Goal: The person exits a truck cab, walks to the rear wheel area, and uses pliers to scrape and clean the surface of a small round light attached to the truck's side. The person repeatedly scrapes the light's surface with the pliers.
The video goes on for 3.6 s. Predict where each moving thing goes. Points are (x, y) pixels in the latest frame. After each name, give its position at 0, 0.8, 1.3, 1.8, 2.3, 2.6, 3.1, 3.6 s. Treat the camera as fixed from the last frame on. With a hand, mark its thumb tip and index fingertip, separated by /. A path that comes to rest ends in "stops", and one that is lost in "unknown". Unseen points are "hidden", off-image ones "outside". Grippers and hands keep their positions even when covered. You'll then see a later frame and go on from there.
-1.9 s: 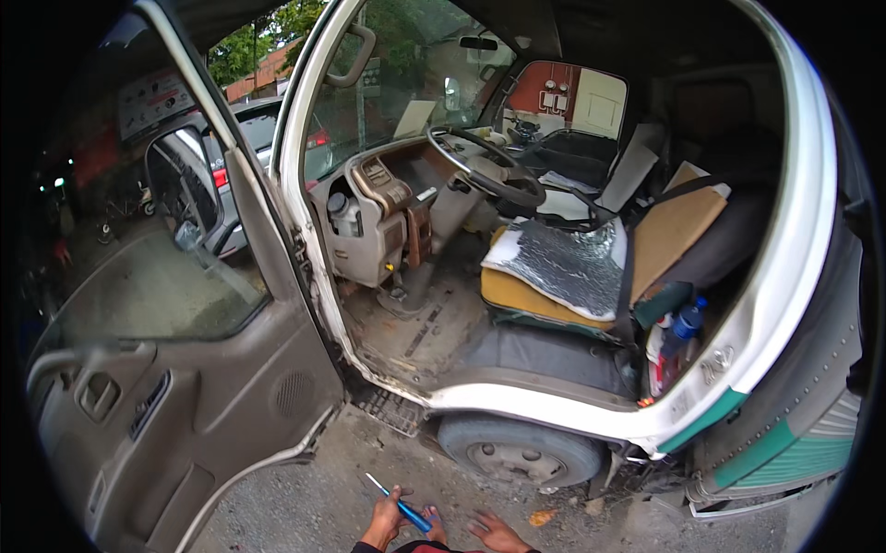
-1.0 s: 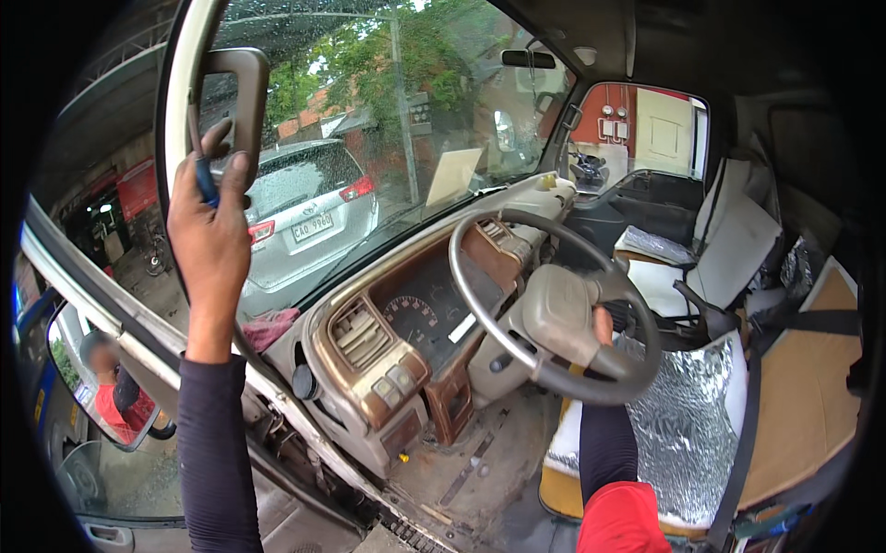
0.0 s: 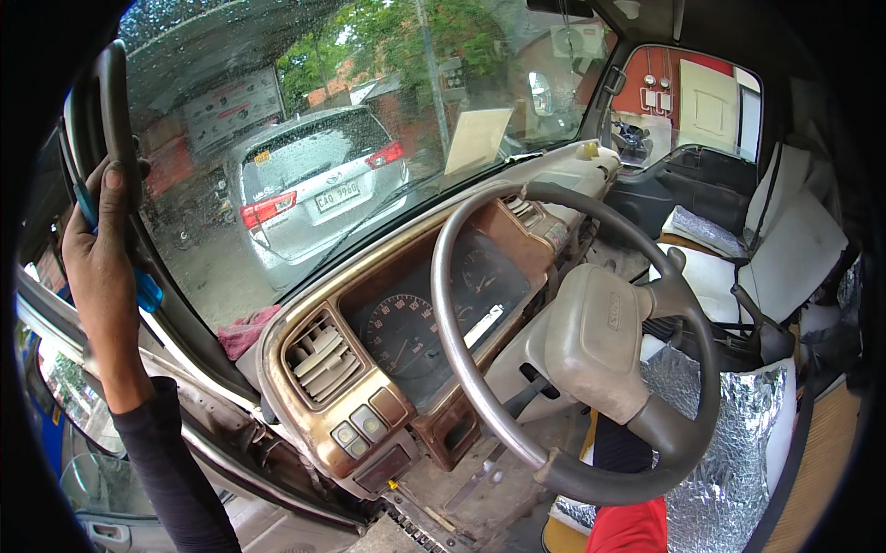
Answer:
blue-handled screwdriver: (89, 207) (94, 209) (99, 206) (96, 205) (109, 202) stops
left hand: (117, 177)/(124, 163) (122, 179)/(128, 163) (127, 172)/(131, 164) (124, 172)/(125, 159) (136, 167)/(141, 154) (134, 157)/(140, 146) (132, 155)/(139, 143) (133, 164)/(138, 152)

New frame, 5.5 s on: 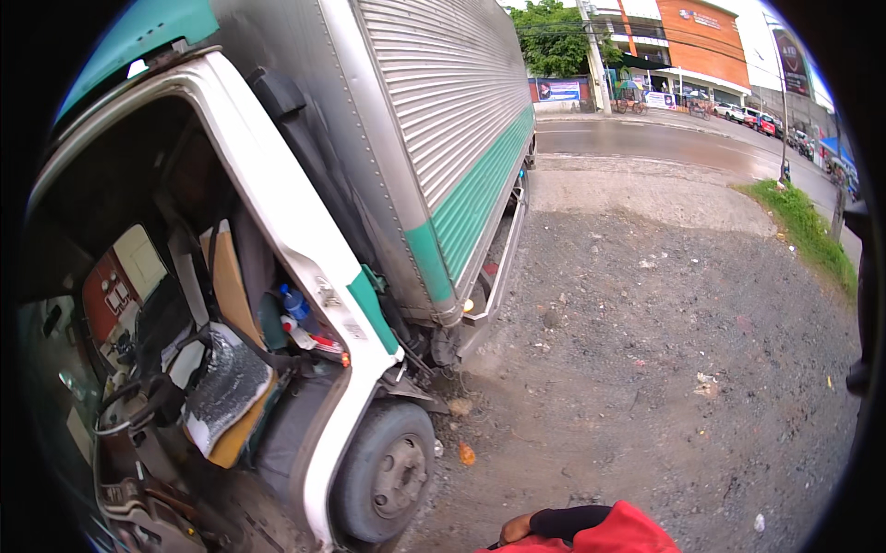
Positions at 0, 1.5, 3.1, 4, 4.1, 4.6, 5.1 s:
right hand: (499, 549)/(502, 548) outside unknown

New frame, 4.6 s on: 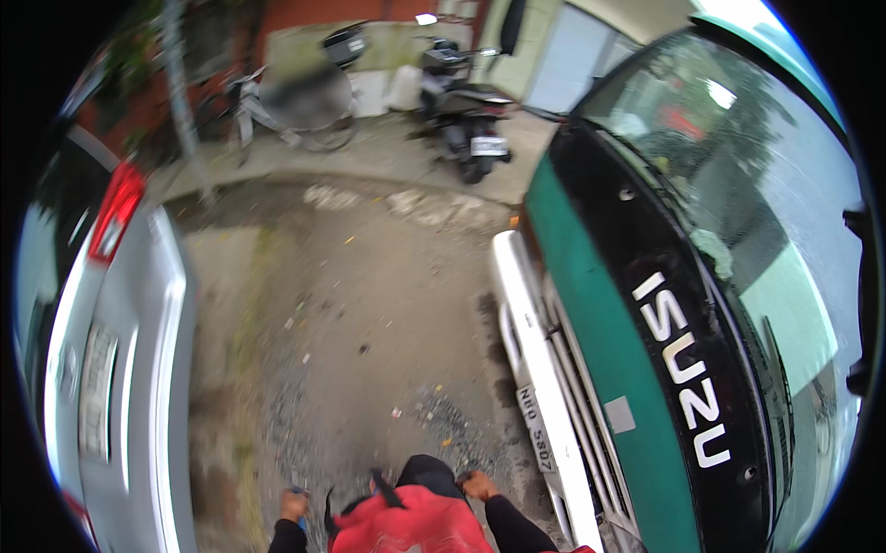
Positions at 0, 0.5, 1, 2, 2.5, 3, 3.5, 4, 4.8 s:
blue-handled screwdriver: (298, 498) (294, 343) (299, 278) (328, 177) (366, 146) (342, 163) (347, 162) (382, 165) (392, 173)
left hand: (306, 498)/(303, 501) (298, 331)/(292, 334) (310, 259)/(307, 266) (338, 176)/(335, 180) (373, 146)/(370, 149) (350, 166)/(348, 167) (355, 163)/(351, 165) (377, 165)/(374, 167) (388, 173)/(386, 173)
right hand: (455, 480)/(460, 482) (433, 354)/(437, 359) (432, 240)/(436, 248) (433, 169)/(435, 177) (399, 171)/(398, 178) (391, 155)/(391, 163) (393, 147)/(392, 155) (380, 168)/(380, 177) (333, 250)/(334, 253)

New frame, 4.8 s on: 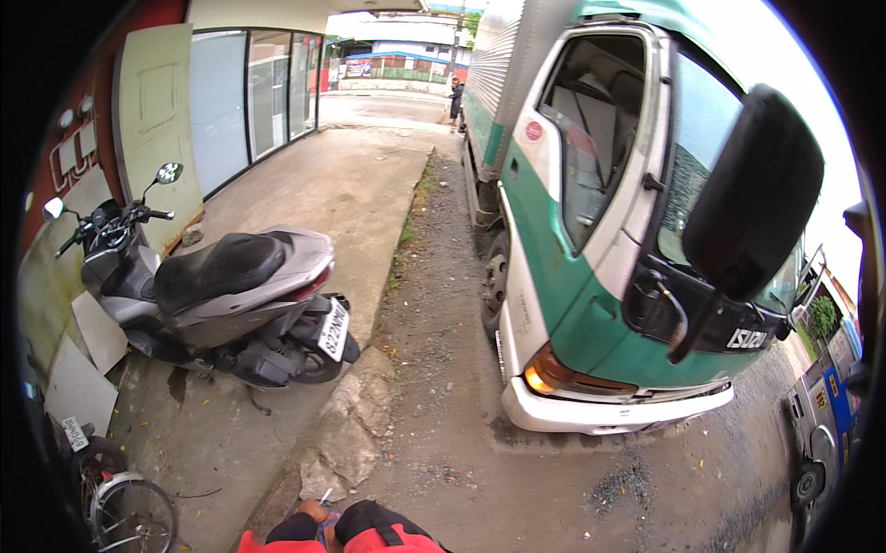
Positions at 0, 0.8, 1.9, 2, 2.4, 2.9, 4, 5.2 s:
blue-handled screwdriver: (320, 503) (615, 468) (702, 429) (720, 420) (730, 409) (740, 392) hidden (729, 339)
left hand: (323, 510)/(314, 510) (615, 474)/(608, 472) (706, 435)/(698, 433) (724, 424)/(716, 424) (734, 412)/(727, 413) (742, 393)/(738, 396) (744, 354)/(742, 358) (725, 336)/(725, 338)
right hand: outside outside (728, 474)/(725, 477) (728, 469)/(725, 472) (760, 448)/(759, 449) (758, 426)/(756, 427) (756, 358)/(757, 358) (715, 305)/(714, 307)

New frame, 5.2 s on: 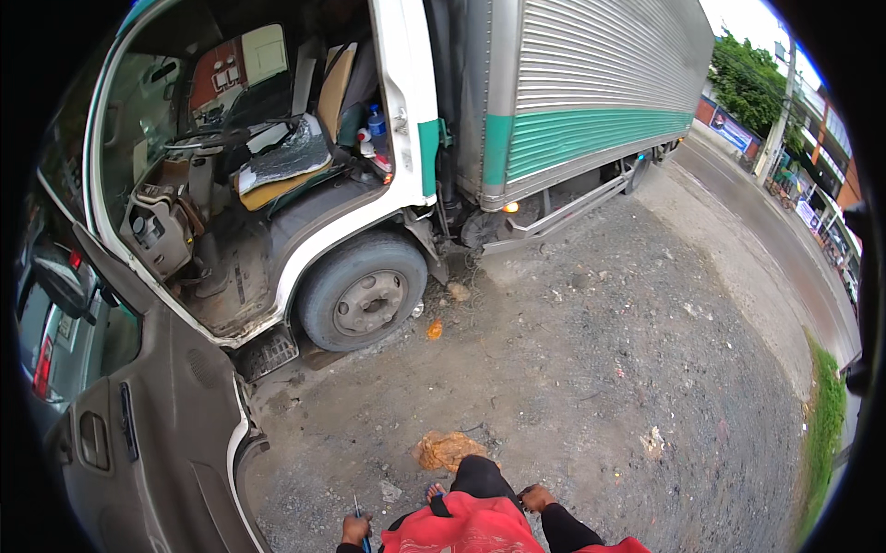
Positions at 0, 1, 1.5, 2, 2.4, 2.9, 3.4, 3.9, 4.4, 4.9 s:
blue-handled screwdriver: (361, 528) hidden hidden hidden hidden hidden hidden hidden hidden (276, 401)
left hand: (370, 514)/(369, 519) (331, 437)/(338, 436) (274, 414)/(279, 415) (310, 407)/(316, 412) (299, 403)/(305, 407) (318, 399)/(322, 407) (313, 392)/(315, 400) (317, 387)/(318, 397) (312, 393)/(313, 401) (271, 393)/(280, 401)
right hand: (518, 497)/(518, 500) (283, 243)/(283, 250) (241, 168)/(240, 171) (231, 185)/(232, 186) (225, 188)/(227, 189) (218, 195)/(220, 194) (218, 201)/(219, 199) (217, 205)/(217, 202) (220, 209)/(220, 205) (240, 196)/(233, 192)

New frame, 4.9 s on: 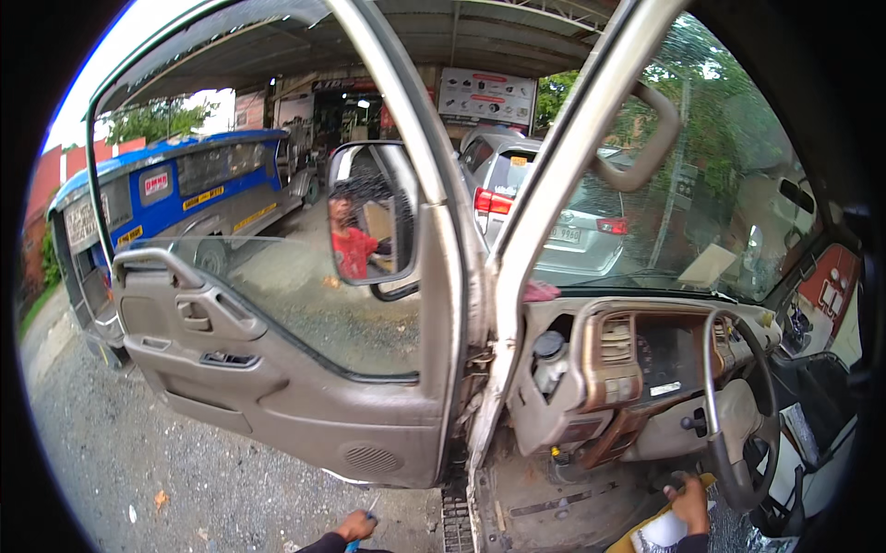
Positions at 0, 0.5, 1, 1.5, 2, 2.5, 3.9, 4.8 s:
blue-handled screwdriver: (365, 523) outside outside hidden hidden hidden hidden hidden
left hand: (375, 522)/(368, 527) outside outside outside unknown
right hand: (661, 491)/(672, 473) outside outside unknown

